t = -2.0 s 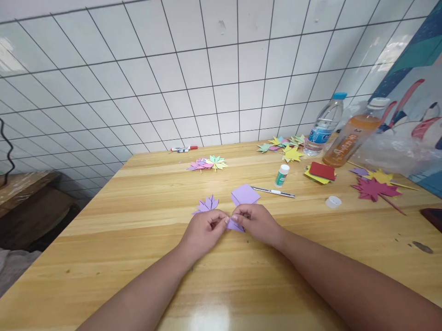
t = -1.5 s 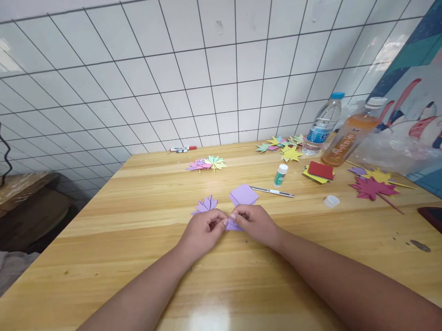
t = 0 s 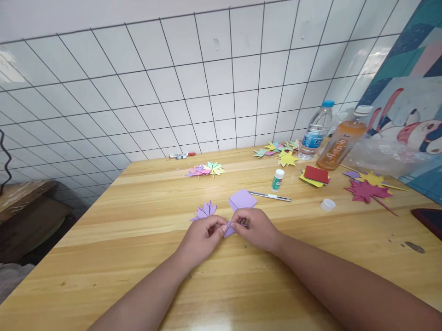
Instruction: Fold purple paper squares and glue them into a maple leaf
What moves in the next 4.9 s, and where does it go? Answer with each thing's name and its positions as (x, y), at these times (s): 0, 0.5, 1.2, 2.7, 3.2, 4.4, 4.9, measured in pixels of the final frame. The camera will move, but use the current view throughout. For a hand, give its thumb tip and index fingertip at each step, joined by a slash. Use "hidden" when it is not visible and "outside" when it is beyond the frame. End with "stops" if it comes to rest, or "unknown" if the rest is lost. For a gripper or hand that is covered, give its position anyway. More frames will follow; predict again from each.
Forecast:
folded purple paper piece: (229, 230) (224, 215) (226, 217) (230, 216) (229, 218) (229, 225) (223, 217)
left hand: (226, 228)/(229, 229) (221, 215)/(220, 220) (228, 222)/(224, 227) (226, 224)/(226, 230) (225, 225)/(225, 227) (224, 225)/(226, 228) (225, 218)/(221, 217)
right hand: (233, 225)/(233, 229) (236, 227)/(228, 223) (230, 225)/(230, 225) (231, 223)/(236, 201) (230, 224)/(234, 227) (234, 224)/(231, 224) (239, 222)/(227, 221)

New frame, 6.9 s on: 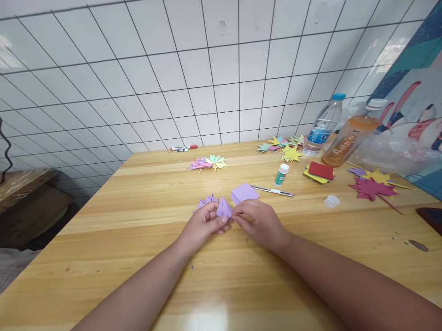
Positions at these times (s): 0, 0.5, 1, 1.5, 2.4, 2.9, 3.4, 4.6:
folded purple paper piece: (224, 210) (224, 210) (225, 212) (225, 214) (230, 218) (226, 211) stops
left hand: (231, 219)/(230, 213) (233, 218)/(232, 213) (234, 219)/(233, 218) (236, 223)/(236, 219) (233, 229)/(235, 222) (231, 219)/(231, 214) (232, 220)/(230, 220) (236, 218)/(235, 218)

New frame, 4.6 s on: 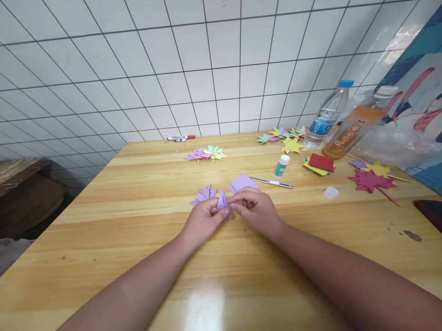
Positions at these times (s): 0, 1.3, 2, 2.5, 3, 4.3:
folded purple paper piece: (222, 201) (222, 200) (222, 201) (224, 204) (227, 208) (230, 207)
right hand: (234, 205)/(229, 200) (233, 204)/(229, 206) (232, 206)/(228, 204) (234, 206)/(230, 206) (233, 205)/(229, 201) (232, 205)/(234, 209)

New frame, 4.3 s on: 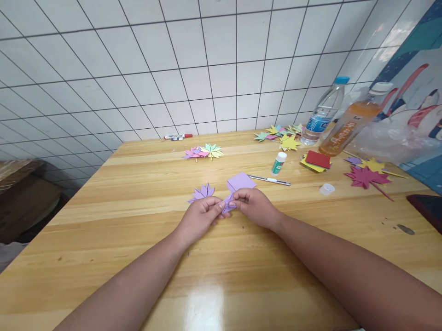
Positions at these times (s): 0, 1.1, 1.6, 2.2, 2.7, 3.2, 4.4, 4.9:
left hand: (227, 203)/(229, 209) (233, 214)/(230, 209) (229, 210)/(227, 208) (228, 206)/(223, 207) (226, 204)/(224, 204) (228, 207)/(224, 206) stops
right hand: (230, 203)/(231, 207) (231, 198)/(232, 202) (229, 207)/(230, 209) (230, 205)/(234, 199) (231, 210)/(227, 204) (228, 205)/(232, 207) stops

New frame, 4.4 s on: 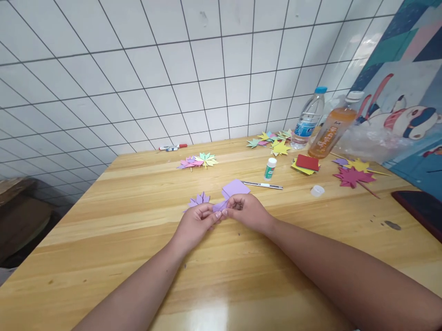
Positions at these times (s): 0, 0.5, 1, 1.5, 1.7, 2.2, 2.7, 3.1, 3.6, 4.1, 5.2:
folded purple paper piece: (220, 208) (219, 209) (218, 207) (221, 211) (221, 210) (223, 213) (221, 218) (218, 216) (218, 217) (218, 218) (218, 224)
right hand: (223, 212)/(227, 212) (222, 214)/(225, 214) (225, 214)/(221, 205) (229, 209)/(219, 197) (230, 206)/(221, 195) (229, 207)/(224, 208) (230, 212)/(224, 210) (231, 211)/(219, 211) (229, 212)/(222, 213) (226, 213)/(221, 209) (226, 219)/(222, 219)

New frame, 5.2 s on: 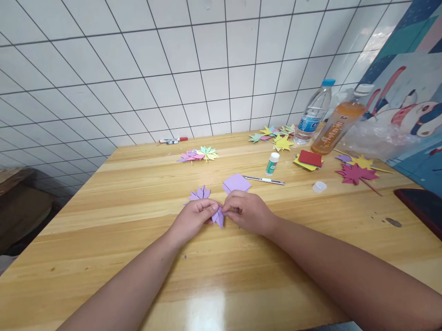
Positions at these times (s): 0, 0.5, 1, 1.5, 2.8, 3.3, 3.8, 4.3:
folded purple paper piece: (218, 217) (219, 215) (217, 212) (219, 213) (221, 198) (226, 202) stops
left hand: (221, 206)/(224, 211) (226, 218)/(226, 211) (222, 214)/(223, 199) (224, 215)/(224, 198) (223, 206)/(221, 212) (225, 212)/(223, 216) (224, 213)/(225, 221) (227, 216)/(226, 206)
right hand: (227, 213)/(223, 212) (227, 214)/(227, 212) (225, 216)/(221, 211) (224, 213)/(224, 212) (227, 198)/(227, 199) (226, 197)/(228, 201) (225, 202)/(227, 204) (225, 197)/(225, 203)

